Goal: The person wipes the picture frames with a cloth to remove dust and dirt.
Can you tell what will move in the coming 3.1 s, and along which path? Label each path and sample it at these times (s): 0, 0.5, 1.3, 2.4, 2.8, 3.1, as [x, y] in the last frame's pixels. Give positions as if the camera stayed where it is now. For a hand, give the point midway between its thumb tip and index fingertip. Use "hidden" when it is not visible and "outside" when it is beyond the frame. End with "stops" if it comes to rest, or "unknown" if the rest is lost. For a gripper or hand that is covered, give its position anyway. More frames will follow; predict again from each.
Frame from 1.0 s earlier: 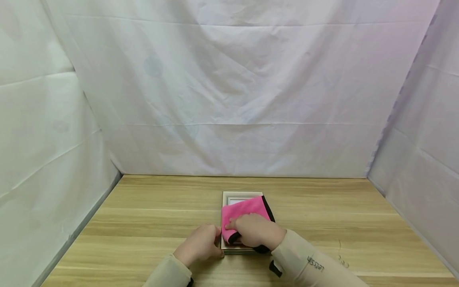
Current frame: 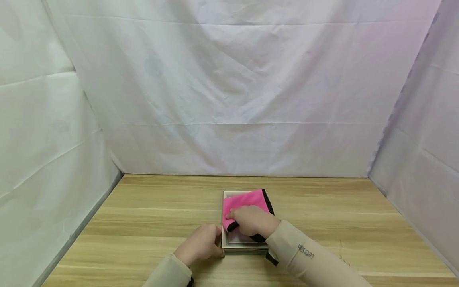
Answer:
pink cloth with black trim: [247, 206] [248, 204] [247, 200] [247, 196] stops
right hand: [233, 225] [233, 222] [233, 217] [232, 213] [226, 208] [228, 209]

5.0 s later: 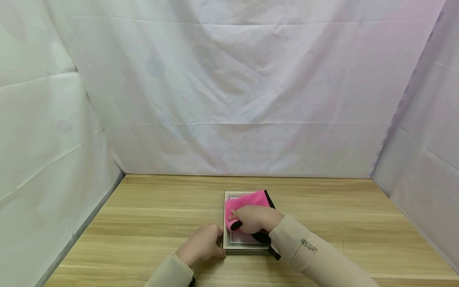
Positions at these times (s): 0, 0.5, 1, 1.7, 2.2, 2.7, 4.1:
pink cloth with black trim: [250, 206] [250, 208] [251, 212] [255, 215] [257, 218] [256, 216] [254, 204]
right hand: [234, 226] [235, 230] [234, 238] [238, 243] [244, 249] [237, 243] [236, 223]

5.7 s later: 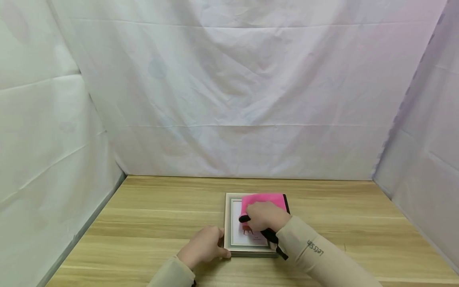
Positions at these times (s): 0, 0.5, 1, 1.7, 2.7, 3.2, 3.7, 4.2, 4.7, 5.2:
pink cloth with black trim: [265, 203] [271, 203] [275, 202] [274, 201] [274, 202] [275, 205] [276, 211] [276, 214] [276, 216] [273, 217]
right hand: [250, 225] [257, 224] [264, 223] [262, 221] [262, 221] [264, 228] [266, 237] [265, 241] [262, 243] [256, 245]

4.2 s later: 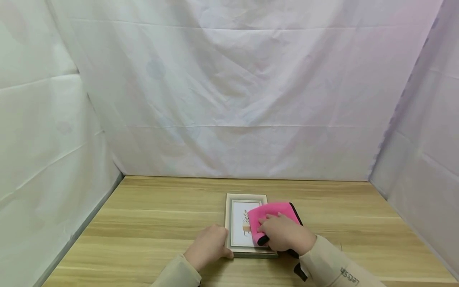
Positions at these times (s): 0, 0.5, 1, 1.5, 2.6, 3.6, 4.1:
pink cloth with black trim: [273, 215] [273, 217] [270, 218] [265, 219] [257, 219] [276, 227] [277, 228]
right hand: [262, 242] [260, 244] [254, 246] [247, 245] [240, 247] [262, 251] [265, 255]

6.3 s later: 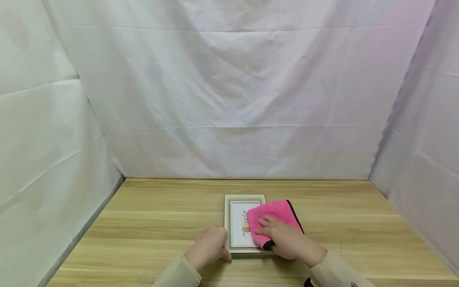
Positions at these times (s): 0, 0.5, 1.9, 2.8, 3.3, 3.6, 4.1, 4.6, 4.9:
pink cloth with black trim: [273, 218] [272, 211] [270, 201] [270, 198] [270, 200] [270, 201] [272, 204] stops
right hand: [264, 241] [263, 234] [258, 219] [257, 215] [258, 218] [259, 222] [264, 225] [266, 223] [267, 220]

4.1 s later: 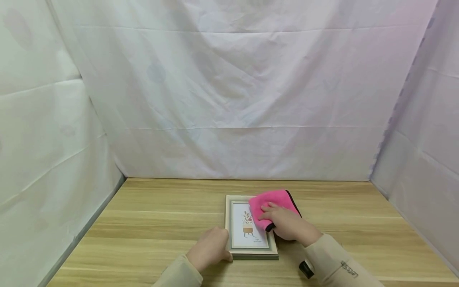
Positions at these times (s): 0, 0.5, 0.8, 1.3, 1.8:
pink cloth with black trim: [274, 205] [275, 204] [276, 203] [279, 201] [290, 203]
right hand: [265, 226] [267, 224] [268, 221] [271, 216] [281, 213]

